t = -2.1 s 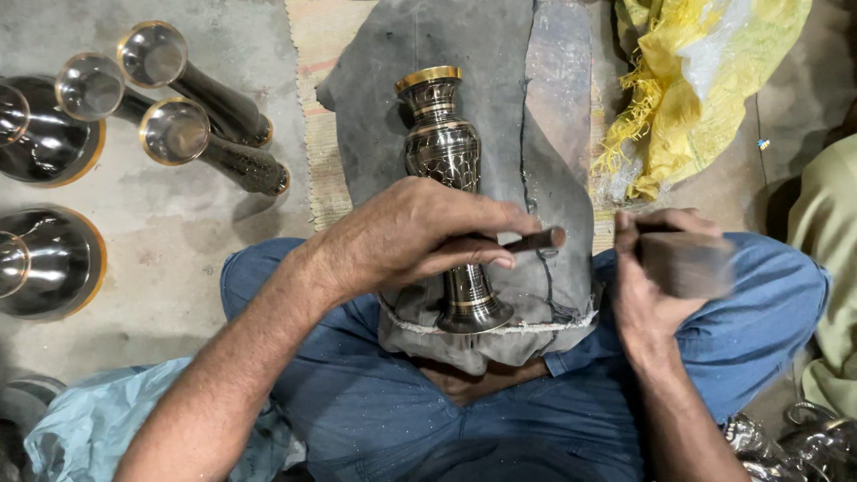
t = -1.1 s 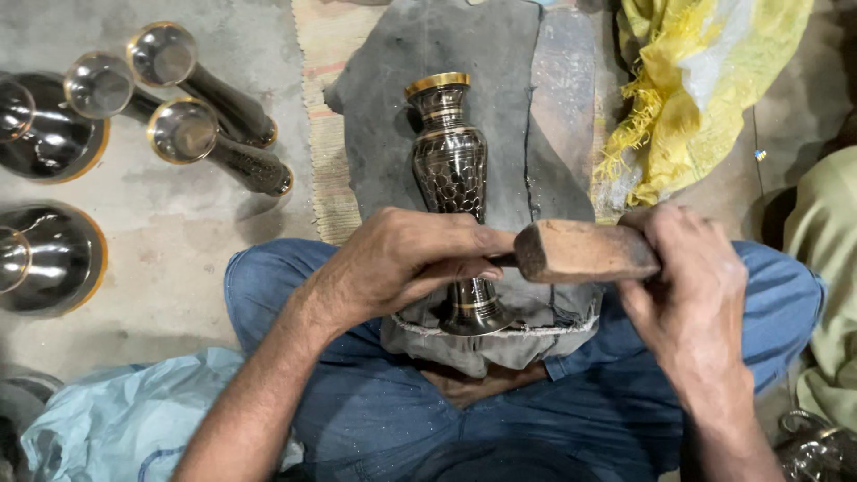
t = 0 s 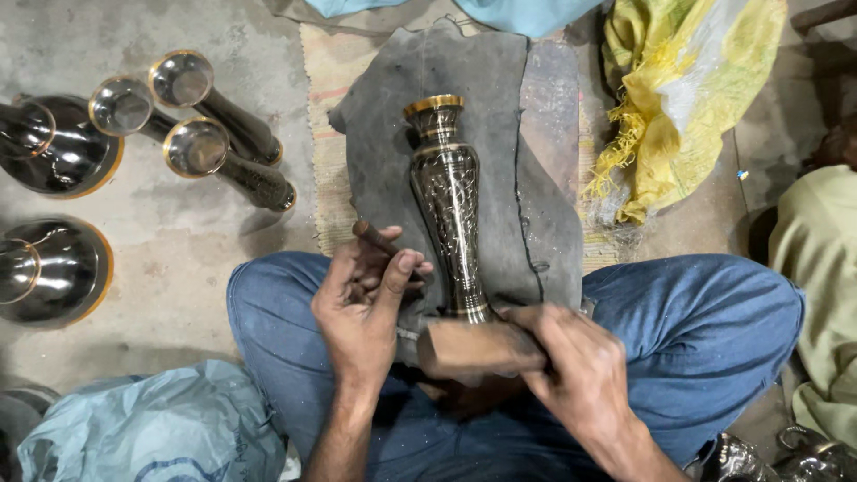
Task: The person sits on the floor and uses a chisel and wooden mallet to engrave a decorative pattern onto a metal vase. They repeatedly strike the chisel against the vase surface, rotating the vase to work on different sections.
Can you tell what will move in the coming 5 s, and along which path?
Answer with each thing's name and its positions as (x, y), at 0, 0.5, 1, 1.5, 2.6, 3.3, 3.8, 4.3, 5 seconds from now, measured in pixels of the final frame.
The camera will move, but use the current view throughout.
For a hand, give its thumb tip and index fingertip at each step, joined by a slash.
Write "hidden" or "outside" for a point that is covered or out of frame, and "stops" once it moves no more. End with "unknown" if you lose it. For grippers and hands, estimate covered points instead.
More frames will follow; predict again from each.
metal chisel: (387, 246) (426, 230) (393, 240) (419, 230) (442, 217) (422, 233) (429, 249) (441, 233) (446, 237)
wooden mallet: (512, 347) (595, 254) (534, 219) (519, 321) (541, 133) (478, 127) (487, 151) (518, 146) (574, 180)
left hand: (405, 259)/(395, 236) (452, 242)/(427, 205) (411, 241)/(390, 219) (435, 241)/(414, 209) (461, 249)/(448, 210) (440, 248)/(426, 230) (440, 249)/(414, 239) (460, 249)/(429, 217) (466, 250)/(449, 220)
right hand: (522, 353)/(517, 307) (578, 291)/(603, 247) (542, 254)/(542, 207) (533, 352)/(528, 289) (569, 152)/(581, 119) (492, 125)/(490, 92) (514, 126)/(477, 99) (532, 160)/(552, 120) (567, 184)/(587, 139)

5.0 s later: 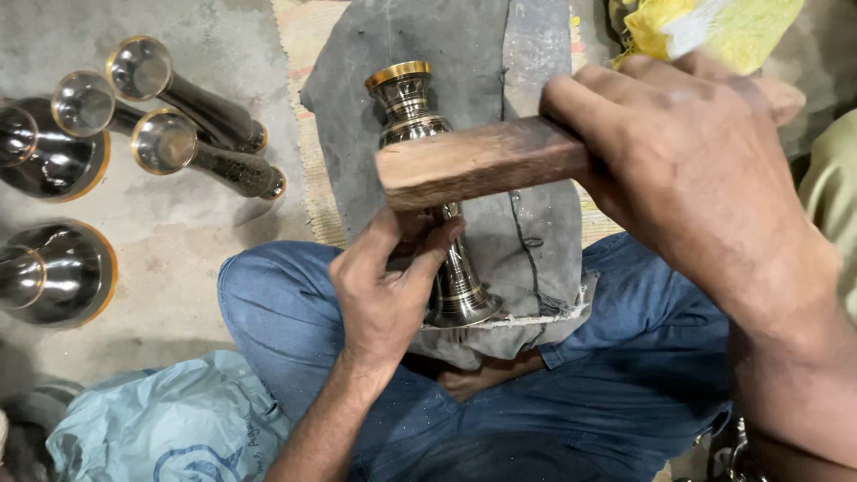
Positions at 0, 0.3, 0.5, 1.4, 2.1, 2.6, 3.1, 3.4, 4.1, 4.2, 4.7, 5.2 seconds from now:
metal chisel: (431, 218) (461, 199) (472, 200) (484, 230) (425, 225) (404, 240) (419, 242) (438, 216) (488, 221) (498, 223) (507, 260) (391, 230)
wooden mallet: (562, 147) (571, 140) (586, 146) (595, 205) (517, 124) (450, 133) (521, 156) (544, 122) (569, 199) (632, 181) (605, 264) (489, 350)
left hand: (453, 230)/(432, 200) (465, 230)/(451, 185) (479, 230)/(467, 185) (475, 257)/(487, 218) (445, 241)/(415, 207) (426, 245)/(394, 241) (459, 242)/(427, 226) (449, 236)/(431, 197) (492, 245)/(488, 204) (493, 254)/(497, 212) (485, 284)/(514, 243) (405, 235)/(388, 206)
right hand: (556, 152)/(573, 99) (580, 170)/(596, 132) (594, 187)/(609, 166) (608, 205)/(624, 180) (543, 132)/(550, 88) (465, 102)/(444, 68) (541, 173)/(521, 110) (560, 167)/(587, 127) (587, 215)/(606, 205) (584, 221)/(603, 211) (582, 241)/(600, 222) (500, 334)/(464, 314)

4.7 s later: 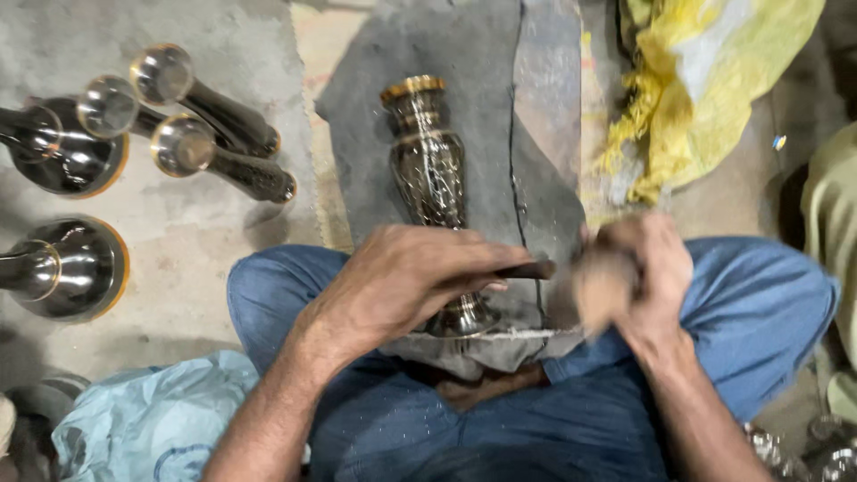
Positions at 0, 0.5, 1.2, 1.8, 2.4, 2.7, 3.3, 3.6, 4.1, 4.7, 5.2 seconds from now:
metal chisel: (512, 272) (398, 238) (435, 214) (447, 216) (495, 215) (516, 247) (511, 291) (436, 231) (418, 235) (422, 249) (447, 221)
wooden mallet: (609, 278) (491, 361) (575, 115) (589, 139) (603, 167) (624, 255) (618, 302) (631, 266) (548, 140) (530, 157) (537, 125)
left hand: (489, 294)/(518, 256) (411, 243)/(396, 214) (459, 231)/(427, 207) (472, 226)/(446, 183) (495, 242)/(498, 195) (501, 270)/(530, 232) (471, 277)/(523, 280) (451, 251)/(447, 220) (450, 241)/(417, 230) (450, 251)/(406, 227) (466, 242)/(438, 209)
right hand: (587, 255)/(606, 237) (502, 345)/(467, 324) (566, 120)/(573, 79) (596, 152)/(597, 80) (602, 202)/(624, 167) (610, 217)/(637, 208) (624, 240)/(648, 243) (619, 210)/(651, 209) (541, 150)/(555, 98) (542, 152)/(536, 107) (565, 141)/(579, 98)

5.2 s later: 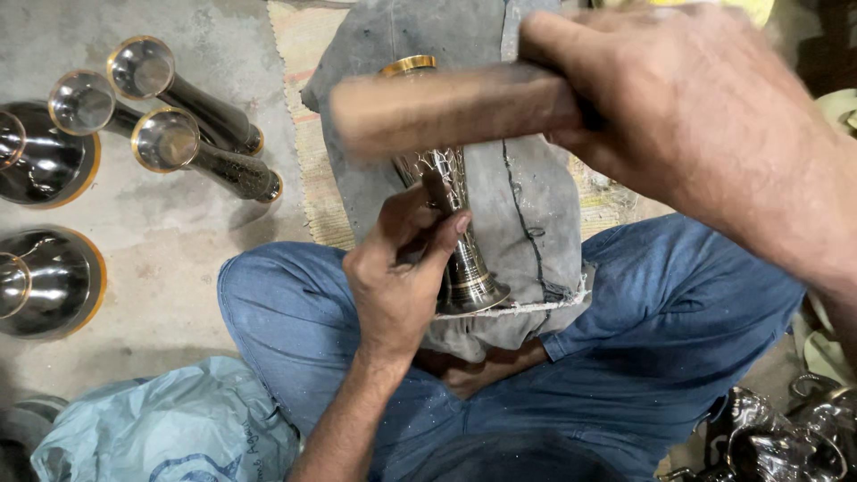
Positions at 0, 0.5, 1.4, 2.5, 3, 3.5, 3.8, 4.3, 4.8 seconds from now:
metal chisel: (443, 205) (481, 200) (523, 227) (507, 240) (497, 247) (329, 240) (347, 252) (388, 220) (451, 182)
wooden mallet: (529, 103) (580, 142) (622, 218) (640, 243) (596, 251) (513, 339) (525, 328) (507, 302) (564, 179)
left hand: (464, 224)/(433, 194) (492, 226)/(476, 191) (517, 255)/(538, 215) (491, 258)/(519, 226) (478, 265)/(510, 234) (342, 238)/(325, 213) (363, 251)/(344, 228) (407, 226)/(386, 196) (462, 202)/(436, 162)
right hand: (557, 118)/(568, 75) (586, 160)/(600, 122) (593, 205)/(609, 207) (600, 204)/(629, 207) (590, 214)/(623, 203) (529, 346)/(513, 291) (538, 339)/(523, 286) (528, 320)/(515, 277) (582, 228)/(592, 160)

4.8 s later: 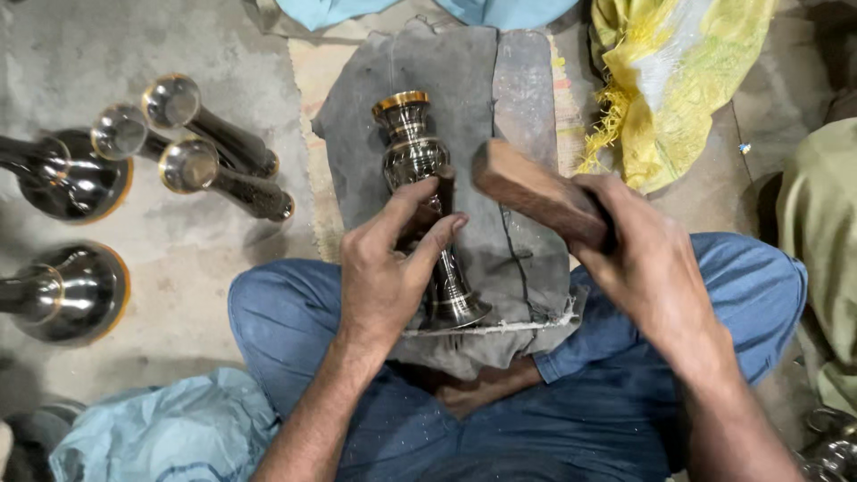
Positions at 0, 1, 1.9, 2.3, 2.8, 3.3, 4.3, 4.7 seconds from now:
metal chisel: (446, 205) (455, 208) (495, 236) (443, 213) (424, 223) (422, 229) (481, 225) (503, 239)
wooden mallet: (556, 204) (543, 162) (601, 194) (558, 177) (531, 140) (488, 137) (571, 194) (590, 229)
left hand: (456, 224)/(432, 186) (463, 229)/(446, 189) (486, 264)/(501, 226) (448, 237)/(436, 191) (445, 240)/(427, 226) (439, 247)/(408, 222) (488, 250)/(488, 206) (493, 270)/(509, 227)
right hand: (575, 251)/(582, 185) (561, 185)/(571, 150) (567, 226)/(589, 222) (566, 190)/(566, 153) (526, 144)/(521, 103) (505, 157)/(511, 105) (580, 211)/(588, 187) (585, 226)/(603, 222)

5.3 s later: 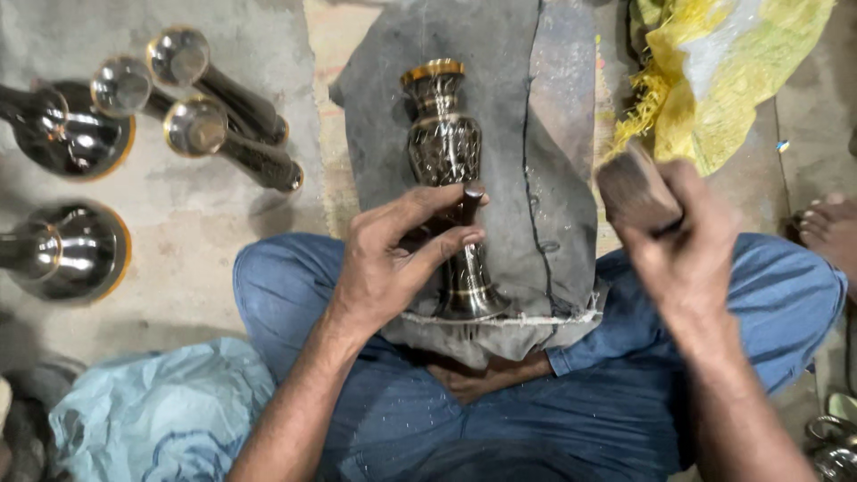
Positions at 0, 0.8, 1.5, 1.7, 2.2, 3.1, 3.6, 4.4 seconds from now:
engraved black metal vase with gold rim: (451, 185) (451, 185) (451, 185) (451, 185) (451, 185) (451, 185) (470, 191) (451, 191)
metal chisel: (470, 212) (450, 205) (452, 229) (487, 234) (475, 217) (448, 218) (367, 242) (488, 202)
wooden mallet: (643, 197) (560, 127) (571, 138) (598, 177) (618, 184) (548, 117) (544, 331) (595, 190)
left hand: (468, 236)/(463, 187) (467, 228)/(452, 194) (473, 244)/(454, 221) (492, 254)/(501, 227) (473, 244)/(480, 204) (464, 244)/(451, 219) (378, 245)/(366, 226) (483, 234)/(490, 184)
right hand: (621, 201)/(642, 185) (565, 131)/(562, 94) (589, 157)/(583, 98) (628, 166)/(634, 141) (644, 193)/(647, 153) (543, 129)/(548, 88) (555, 346)/(534, 280) (604, 235)/(624, 168)

